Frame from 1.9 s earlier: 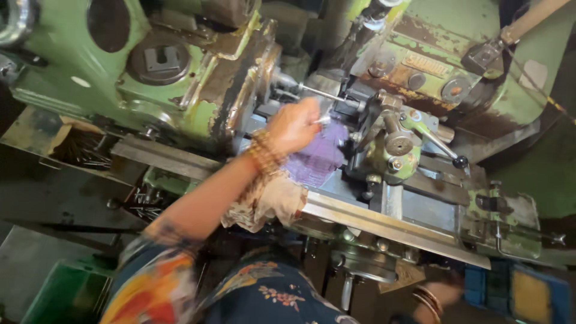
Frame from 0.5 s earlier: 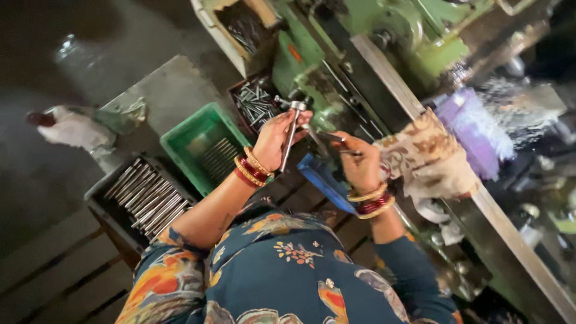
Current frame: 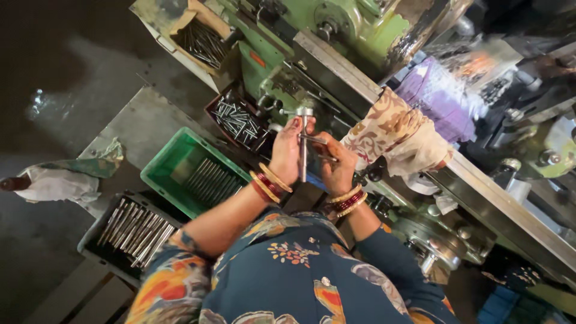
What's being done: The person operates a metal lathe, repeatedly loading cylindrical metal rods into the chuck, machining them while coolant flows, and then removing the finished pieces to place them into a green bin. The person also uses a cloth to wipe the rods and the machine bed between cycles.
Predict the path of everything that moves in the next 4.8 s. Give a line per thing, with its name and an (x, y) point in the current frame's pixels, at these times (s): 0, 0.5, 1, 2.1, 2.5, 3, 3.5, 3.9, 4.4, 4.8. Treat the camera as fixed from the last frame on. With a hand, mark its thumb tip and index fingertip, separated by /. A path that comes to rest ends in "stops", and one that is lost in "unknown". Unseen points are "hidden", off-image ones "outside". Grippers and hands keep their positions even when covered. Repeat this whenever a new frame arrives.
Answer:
steel rod: (303, 148) (279, 133) (303, 142) (295, 135) (239, 161) (244, 161) (253, 164) (262, 180) (274, 198) (270, 219)
metal drive dog clamp: (304, 112) (277, 96) (291, 110) (282, 104) (243, 139) (249, 151) (277, 156) (291, 190) (340, 156) (360, 164)
flat metal snap gauge: (319, 147) (351, 132) (315, 153) (310, 162) (383, 12) hidden hidden hidden hidden hidden
left hand: (296, 118)/(309, 121) (280, 107)/(291, 112) (290, 117)/(301, 120) (276, 113)/(286, 118) (251, 144)/(248, 154) (258, 152)/(248, 146) (275, 160)/(270, 139) (284, 191)/(293, 174) (291, 195)/(280, 196) (254, 211)/(254, 211)
right hand: (328, 147)/(319, 134) (350, 142)/(346, 133) (326, 154)/(320, 143) (337, 160)/(329, 153) (407, 36)/(405, 9) (299, 134)/(295, 134) (288, 152)/(284, 153) (295, 183)/(295, 193) (348, 160)/(348, 161) (367, 170)/(369, 170)

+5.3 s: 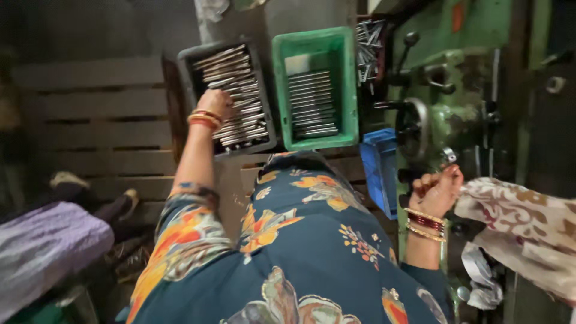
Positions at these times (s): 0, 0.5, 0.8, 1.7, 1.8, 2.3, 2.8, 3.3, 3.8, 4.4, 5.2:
steel rod: (227, 101) (385, 112) (452, 182) outside outside outside outside outside outside outside outside
metal drive dog clamp: (449, 156) (425, 118) (464, 141) outside outside outside outside outside outside outside outside
left hand: (232, 106)/(229, 103) (372, 101)/(384, 93) (454, 152)/(466, 136) outside outside outside outside outside outside outside outside
right hand: (455, 168)/(446, 169) (424, 134)/(415, 135) (455, 158)/(444, 156) outside (575, 293)/(561, 294) outside outside outside outside outside outside

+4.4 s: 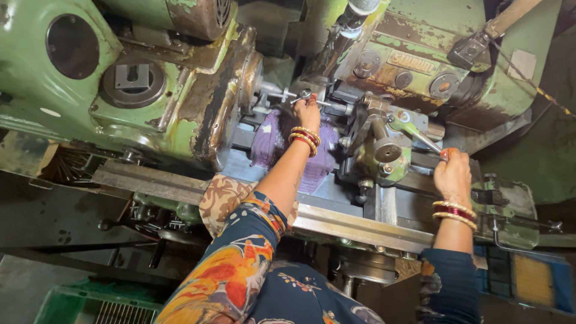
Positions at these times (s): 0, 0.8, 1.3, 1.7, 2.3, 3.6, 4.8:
steel rod: (315, 102) (310, 118) (311, 111) (312, 114) (307, 110) (119, 213) (153, 301)
steel rod: (307, 106) (307, 108) (311, 101) (310, 104) (309, 101) (288, 116) hidden
metal drive dog clamp: (304, 95) (291, 96) (289, 98) (287, 98) (285, 95) (265, 111) hidden
metal drive dog clamp: (285, 95) hidden hidden hidden hidden (128, 193) (231, 232)
tailstock lever with black knob: (423, 139) (424, 139) (416, 142) (417, 143) (419, 140) (418, 162) (418, 162)
left hand: (313, 97)/(313, 99) (295, 92)/(299, 91) (295, 87)/(298, 92) (292, 87)/(297, 91) (294, 84)/(296, 87) (132, 213)/(128, 197) (169, 282)/(165, 283)
right hand: (444, 162)/(444, 153) (446, 156)/(448, 150) (434, 165)/(438, 158) (433, 168)/(436, 160) (437, 167)/(437, 155) (337, 262)/(339, 261) (217, 240)/(220, 239)

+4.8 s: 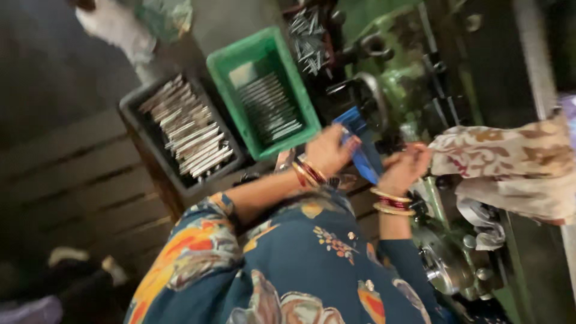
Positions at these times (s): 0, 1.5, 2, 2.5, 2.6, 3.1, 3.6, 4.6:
steel rod: (331, 140) (289, 143) hidden hidden hidden hidden hidden hidden
steel rod: hidden (187, 116) (321, 91) (359, 125) (365, 145) (383, 169) (408, 172) (372, 131)
metal drive dog clamp: (416, 147) (416, 167) (396, 144) (409, 142) (407, 143) (413, 150) (396, 165) (367, 131)
left hand: (352, 139)/(337, 131) (191, 120)/(188, 117) (312, 100)/(319, 92) (386, 108)/(397, 98) (394, 136)/(405, 125) (418, 157)/(421, 148) (422, 187)/(413, 177) (387, 136)/(366, 131)
right hand: (412, 146)/(413, 146) (421, 178)/(418, 180) (406, 154)/(402, 154) (415, 159)/(403, 161) (413, 159)/(400, 160) (427, 164)/(418, 165) (396, 167)/(378, 165) (405, 179)/(398, 182)

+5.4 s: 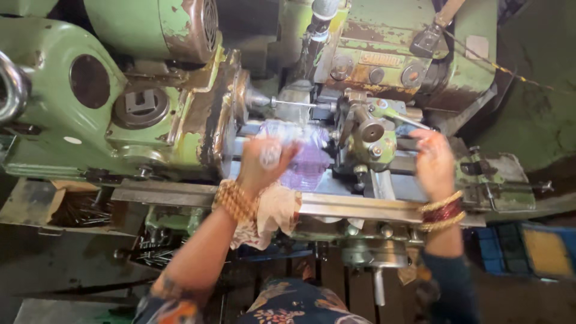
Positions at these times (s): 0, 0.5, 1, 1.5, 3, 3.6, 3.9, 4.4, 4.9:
steel rod: (292, 103) (292, 103) (292, 103) (292, 103) (292, 103) (292, 103) (292, 103) (299, 109) (294, 124)
steel rod: (269, 157) (298, 116) (297, 112) (296, 111) (292, 109) (290, 110) (291, 112) (297, 107) (293, 115)
metal drive dog clamp: (269, 156) (295, 111) (294, 105) (292, 103) (288, 102) (287, 103) (288, 105) (277, 102) (275, 108)
tailstock lever with black knob: (409, 121) (406, 123) (408, 123) (408, 122) (403, 120) (403, 121) (403, 121) (396, 127) (400, 122)
left hand: (292, 146)/(283, 157) (303, 106)/(308, 110) (302, 101)/(303, 104) (300, 101)/(303, 105) (296, 98)/(299, 101) (295, 101)/(297, 102) (295, 103)/(298, 103) (283, 97)/(287, 102) (279, 103)/(283, 107)
right hand: (423, 146)/(415, 140) (429, 133)/(426, 125) (428, 134)/(425, 124) (427, 131)/(424, 124) (423, 133)/(421, 122) (423, 132)/(421, 123) (423, 134)/(421, 126) (415, 143)/(418, 138) (422, 134)/(424, 130)

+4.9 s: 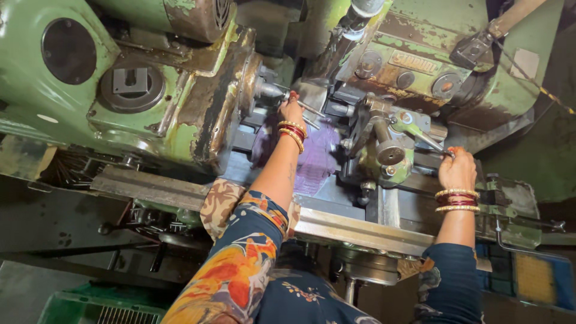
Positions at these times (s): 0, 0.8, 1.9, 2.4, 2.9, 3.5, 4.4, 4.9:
steel rod: (306, 120) (300, 111) (144, 276) (142, 310) (155, 305) (178, 322) (189, 318) hidden
steel rod: hidden hidden hidden hidden hidden hidden outside (163, 301)
metal drive dog clamp: hidden hidden (146, 265) (165, 291) (158, 284) (252, 242) (231, 254) (167, 270)
metal drive dog clamp: (287, 95) (284, 93) (278, 109) hidden hidden hidden hidden hidden
tailstock lever with black knob: (427, 140) (441, 142) (441, 142) (441, 142) hidden hidden hidden hidden
left hand: (293, 91)/(297, 95) (303, 91)/(299, 95) (156, 259)/(146, 257) (170, 291)/(161, 279) (172, 285)/(159, 274) (181, 316)/(180, 314) outside (170, 280)/(168, 263)
right hand: (449, 157)/(452, 151) (534, 197)/(542, 183) (255, 260)/(255, 258) (184, 273)/(185, 281) (191, 270)/(191, 269) (273, 239)/(277, 239) (247, 252)/(249, 255) (196, 263)/(193, 270)

